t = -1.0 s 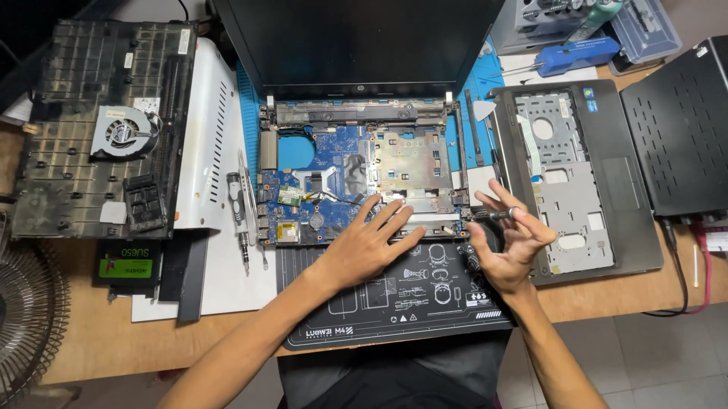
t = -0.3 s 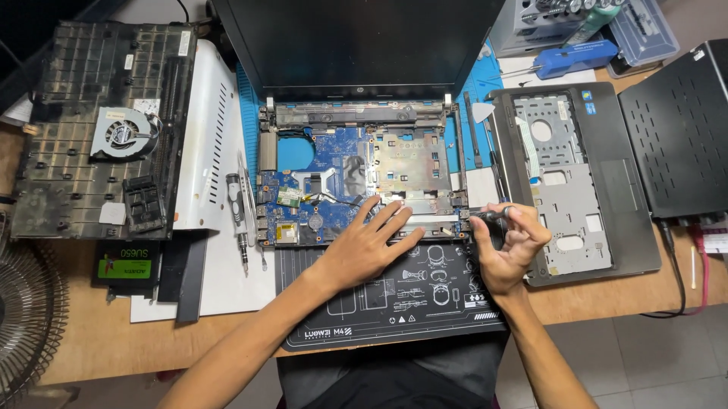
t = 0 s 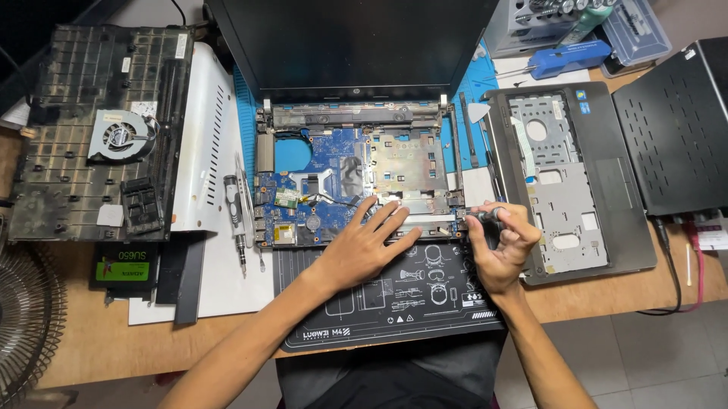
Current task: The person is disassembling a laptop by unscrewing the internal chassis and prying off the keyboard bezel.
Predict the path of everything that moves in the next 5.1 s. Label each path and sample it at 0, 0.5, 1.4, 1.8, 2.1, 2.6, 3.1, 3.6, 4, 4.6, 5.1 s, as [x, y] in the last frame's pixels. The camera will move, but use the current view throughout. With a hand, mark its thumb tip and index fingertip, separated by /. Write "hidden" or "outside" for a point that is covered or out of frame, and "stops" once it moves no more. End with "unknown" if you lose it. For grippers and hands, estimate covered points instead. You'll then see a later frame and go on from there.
black and silver precision screwdriver: [489, 217] [488, 216] [487, 217] [490, 213] [485, 215] [484, 216] [488, 216] [462, 241] [444, 248] [437, 257] [461, 251]
left hand: [396, 241]/[416, 232] [395, 241]/[415, 233] [396, 241]/[416, 232] [396, 242]/[415, 233] [397, 242]/[415, 233] [396, 242]/[414, 233] [413, 249]/[420, 227] [404, 234]/[410, 213] [395, 228]/[400, 221] [406, 240]/[409, 235] [410, 240]/[416, 224]
right hand: [473, 218]/[506, 211] [474, 220]/[506, 213] [477, 220]/[508, 212] [483, 219]/[511, 207] [475, 222]/[503, 212] [477, 225]/[501, 219] [480, 220]/[512, 211] [453, 246]/[472, 247] [437, 253]/[453, 254] [430, 256]/[442, 258] [455, 250]/[470, 253]

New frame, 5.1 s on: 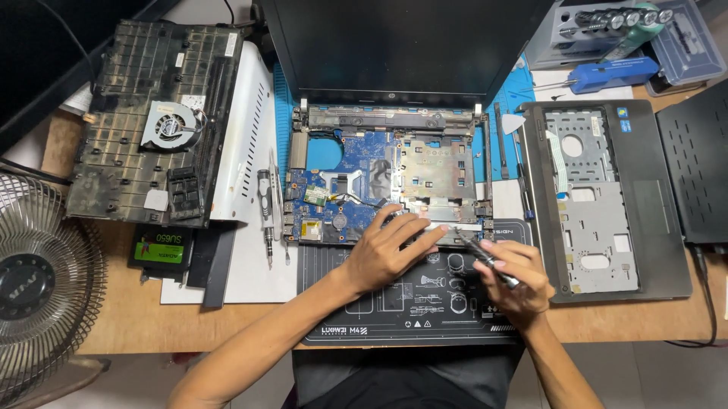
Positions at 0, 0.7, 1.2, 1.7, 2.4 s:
black and silver precision screwdriver: [487, 260] [537, 221] hidden hidden hidden
right hand: [481, 259]/[496, 263] [534, 225]/[527, 223] [498, 233]/[501, 229] [491, 234]/[501, 226] [488, 234]/[499, 221]

